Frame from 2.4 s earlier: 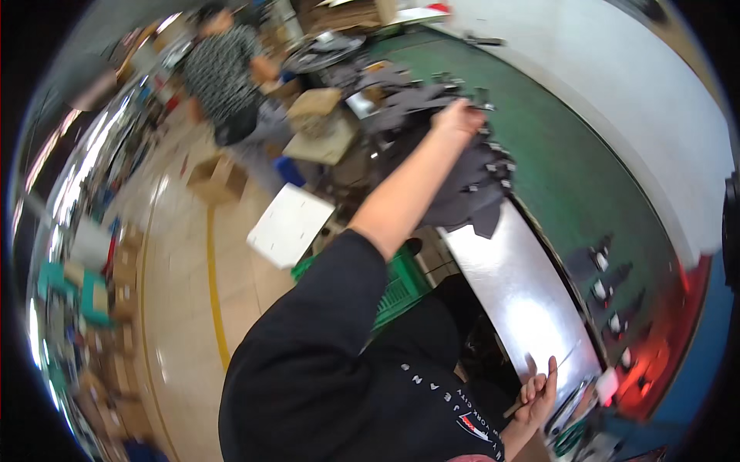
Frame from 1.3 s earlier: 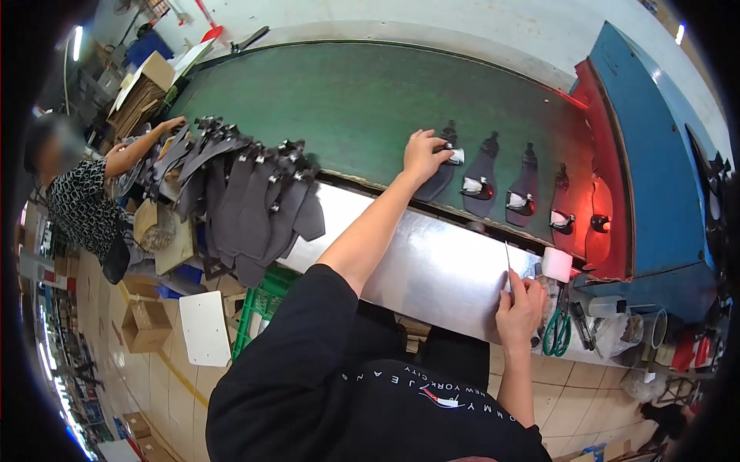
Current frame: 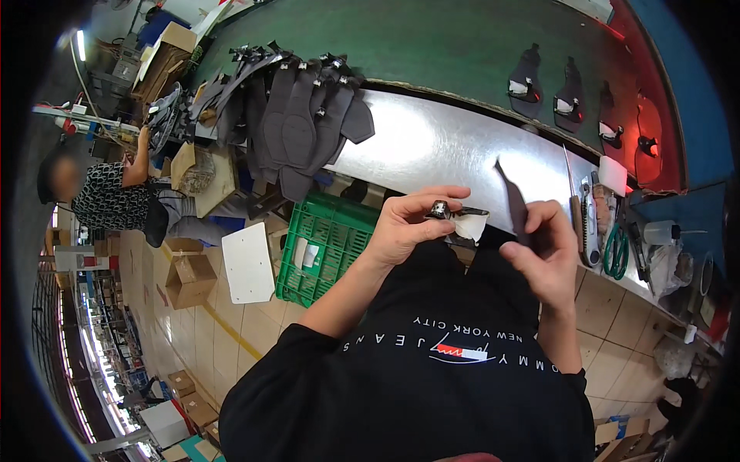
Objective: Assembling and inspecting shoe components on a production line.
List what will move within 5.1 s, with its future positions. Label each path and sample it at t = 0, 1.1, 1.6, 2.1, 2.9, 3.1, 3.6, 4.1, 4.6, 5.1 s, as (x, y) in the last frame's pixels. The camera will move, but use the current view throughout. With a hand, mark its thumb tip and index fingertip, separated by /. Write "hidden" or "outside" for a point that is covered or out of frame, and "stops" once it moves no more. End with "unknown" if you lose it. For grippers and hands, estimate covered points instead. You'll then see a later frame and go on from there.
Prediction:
dark grey shoe sole: (518, 214) (501, 258) (505, 261) (500, 263) (503, 270) (500, 261) (511, 256) (501, 254) (503, 253) (506, 261)
black and white shoe heel: (461, 219) (457, 227) (452, 230) (449, 233) (450, 246) (452, 235) (457, 229) (455, 226) (455, 234) (449, 249)
left hand: (450, 228)/(458, 206) (445, 236)/(454, 207) (446, 236)/(456, 205) (441, 240)/(453, 211) (436, 243)/(461, 220) (441, 238)/(463, 207) (449, 235)/(466, 204) (452, 228)/(467, 203) (451, 211)/(463, 190) (456, 226)/(469, 233)
right hand: (504, 249)/(532, 229) (495, 266)/(493, 227) (495, 262)/(493, 226) (490, 262)/(489, 226) (482, 261)/(484, 225) (485, 255)/(484, 220) (484, 252)/(478, 238) (469, 260)/(474, 241) (478, 248)/(481, 231) (476, 250)/(486, 247)

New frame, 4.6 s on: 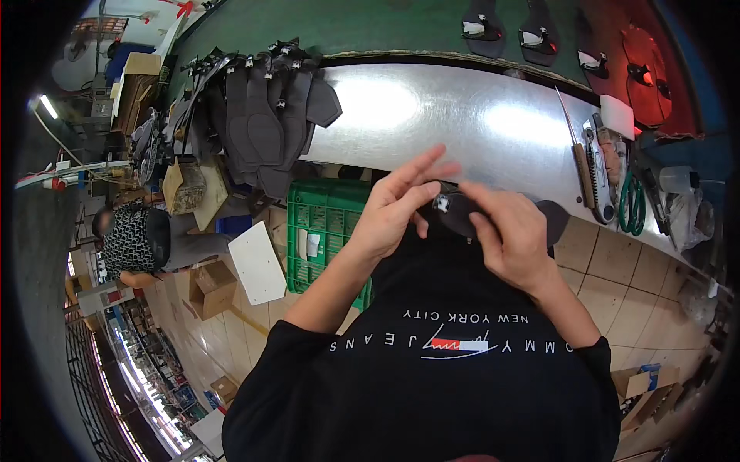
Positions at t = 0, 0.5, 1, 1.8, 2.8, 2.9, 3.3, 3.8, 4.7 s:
thin knife with wooden handle: (578, 148) (578, 148) (578, 148) (570, 150) (447, 210) (448, 212) (454, 207) (424, 234) (447, 196)
dark grey shoe sole: (504, 219) (509, 227) (507, 229) (446, 142) (491, 132) (495, 142) (497, 160) (482, 109) (405, 122)
black and white shoe heel: (447, 206) (444, 223) (435, 229) (399, 194) (420, 192) (420, 193) (402, 196) (397, 189) (434, 173)
left hand: (432, 186)/(445, 158) (442, 201)/(460, 206) (445, 220)/(453, 213) (396, 173)/(406, 165) (389, 151)/(430, 163) (377, 151)/(431, 167) (338, 170)/(424, 173) (345, 142)/(409, 162) (384, 137)/(429, 121)
right hand: (469, 224)/(468, 205) (467, 227)/(477, 223) (464, 228)/(477, 220) (567, 153)/(572, 131) (460, 211)/(454, 174) (454, 214)/(449, 179) (465, 213)/(453, 205) (444, 243)/(437, 239) (455, 207)/(444, 159)

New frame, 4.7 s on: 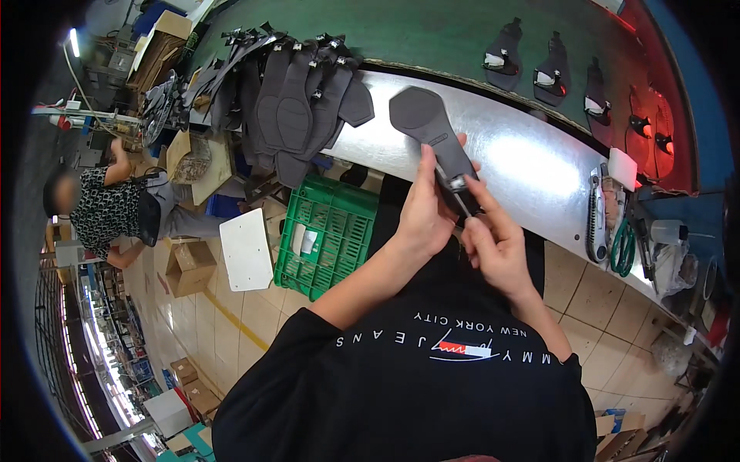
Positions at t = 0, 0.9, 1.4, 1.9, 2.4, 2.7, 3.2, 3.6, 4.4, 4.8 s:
thin knife with wooden handle: (467, 214) (477, 219) (515, 205) (564, 174) (569, 181) (572, 185) (578, 192) stops
dark grey shoe sole: (436, 139) (385, 152) (383, 97) (364, 102) stops
black and white shoe heel: (458, 191) (477, 202) (397, 162) (335, 145) stops
dark grey shoe sole: (503, 55) (503, 55) (503, 55) (503, 55) (504, 39) (548, 184) (509, 220) (501, 238) (501, 245) (505, 251)
black and white shoe heel: (498, 62) (498, 62) (498, 62) (498, 62) (486, 36) (511, 154) (460, 195) (460, 212) (461, 217) (469, 226)
left hand: (419, 148)/(461, 142) (464, 222)/(452, 162) (383, 150)/(395, 136) (444, 95)/(434, 75) (501, 45)/(477, 24) (518, 164)/(516, 145) (447, 200)/(460, 169) (446, 217)/(454, 189) (446, 231)/(459, 201) (447, 235)/(466, 211)
right hand: (471, 225)/(470, 179) (481, 223)/(468, 195) (515, 204)/(497, 182) (560, 187)/(560, 163) (564, 188)/(568, 167) (589, 204)/(594, 154) (498, 248)/(518, 221) (497, 256)/(500, 219) (497, 259)/(498, 224) (495, 260)/(497, 225)

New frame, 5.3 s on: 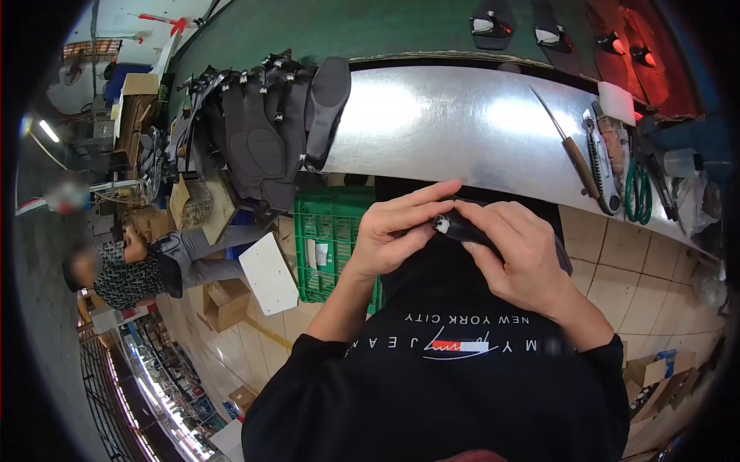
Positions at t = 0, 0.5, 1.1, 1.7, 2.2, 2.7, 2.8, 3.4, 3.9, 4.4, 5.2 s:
thin knife with wooden handle: (568, 141) (568, 141) (568, 141) (568, 141) (568, 141) (568, 141) (568, 141) (560, 136) (457, 211) (470, 200) (438, 207)
dark grey shoe sole: (506, 237) (499, 226) (495, 231) (493, 222) (508, 236) (503, 237) (503, 237) (419, 131) (469, 125) (484, 141) (481, 175)
black and white shoe heel: (451, 223) (452, 206) (449, 207) (445, 205) (447, 227) (441, 238) (440, 239) (378, 189) (425, 195) (426, 197) (399, 197)
left hand: (428, 230)/(449, 201) (432, 215)/(456, 179) (442, 219)/(457, 184) (435, 200)/(446, 165) (440, 209)/(462, 206) (451, 221)/(457, 220) (450, 222)/(455, 225) (373, 171)/(381, 157) (420, 163)/(433, 167) (399, 159)/(430, 171) (326, 175)/(410, 174)
right hand: (477, 242)/(470, 205) (478, 230)/(471, 218) (472, 248)/(467, 227) (469, 239)/(468, 224) (473, 229)/(485, 226) (468, 234)/(482, 226) (467, 236)/(480, 227) (562, 144)/(564, 124) (465, 216)/(456, 176) (472, 206)/(462, 179) (456, 218)/(446, 210)

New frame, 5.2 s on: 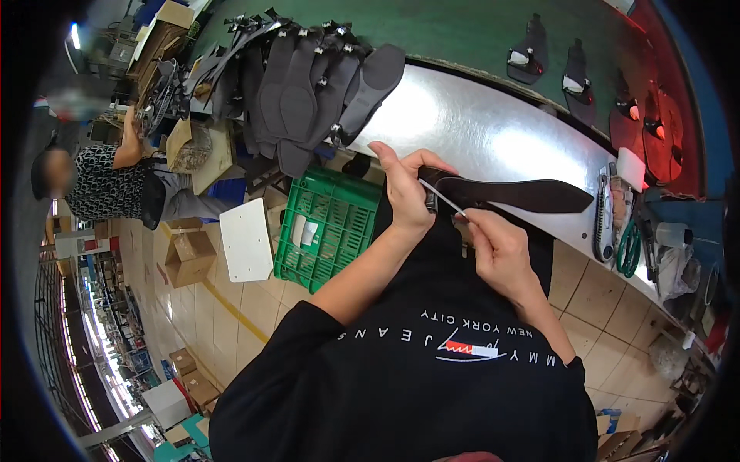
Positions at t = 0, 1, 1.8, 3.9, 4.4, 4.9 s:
thin knife with wooden handle: (461, 213) (468, 219) (501, 182) hidden (584, 194) (584, 194)
dark grey shoe sole: (509, 194) (470, 107) (364, 79) (365, 91) stops
black and white shoe heel: (429, 193) (442, 189) (330, 123) (319, 134) stops
dark grey shoe sole: (528, 52) (528, 52) (528, 52) (586, 205) (534, 202) (518, 236)
black and white shoe heel: (524, 60) (524, 60) (524, 60) (471, 167) (473, 178) (477, 197)
left hand: (366, 149)/(442, 175) (422, 134)/(456, 154) (325, 92)/(329, 97) (466, 164)/(474, 156) (454, 180)/(462, 156) (461, 212)/(466, 178)
right hand: (473, 228)/(468, 217) (465, 227)/(470, 199) (494, 193)/(491, 162) (598, 197)/(593, 172) (526, 229)/(542, 183) (509, 252)/(518, 211)

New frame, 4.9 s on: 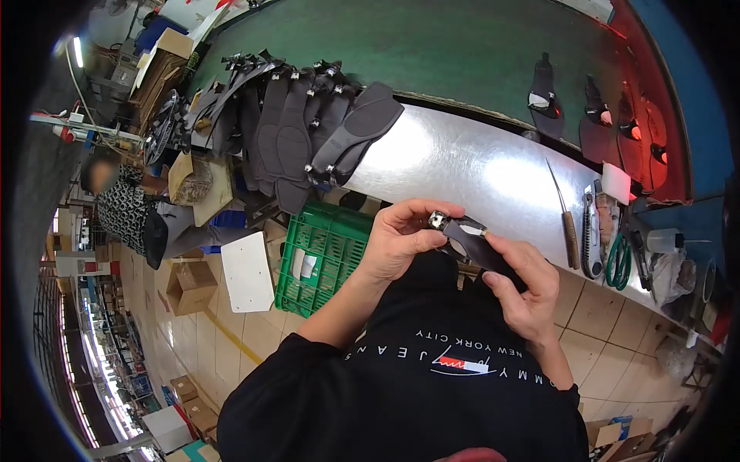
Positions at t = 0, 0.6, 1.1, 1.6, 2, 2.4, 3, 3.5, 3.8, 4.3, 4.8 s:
dark grey shoe sole: (495, 261) (495, 261) (505, 267) (516, 276) (507, 273) (511, 272) (498, 276) (476, 315) (469, 323) (491, 304) (470, 276)
black and white shoe heel: (457, 228) (458, 228) (470, 238) (483, 251) (478, 246) (474, 249) (463, 255) (384, 339) (379, 353) (438, 307) (446, 251)
left hand: (442, 242)/(445, 210) (443, 247)/(447, 218) (437, 257)/(456, 230) (444, 261)/(469, 242) (447, 255)/(471, 231) (455, 260)/(473, 234) (448, 257)/(466, 237) (396, 284)/(423, 272) (397, 280)/(422, 295) (446, 279)/(449, 280) (438, 245)/(444, 244)
right hand: (489, 276)/(494, 238) (486, 276)/(488, 237) (483, 278)/(487, 238) (481, 277)/(485, 242) (484, 272)/(483, 263) (481, 286)/(478, 269) (467, 286)/(471, 274) (435, 322)/(441, 315) (427, 323)/(437, 327) (458, 297)/(473, 297) (477, 254)/(481, 254)

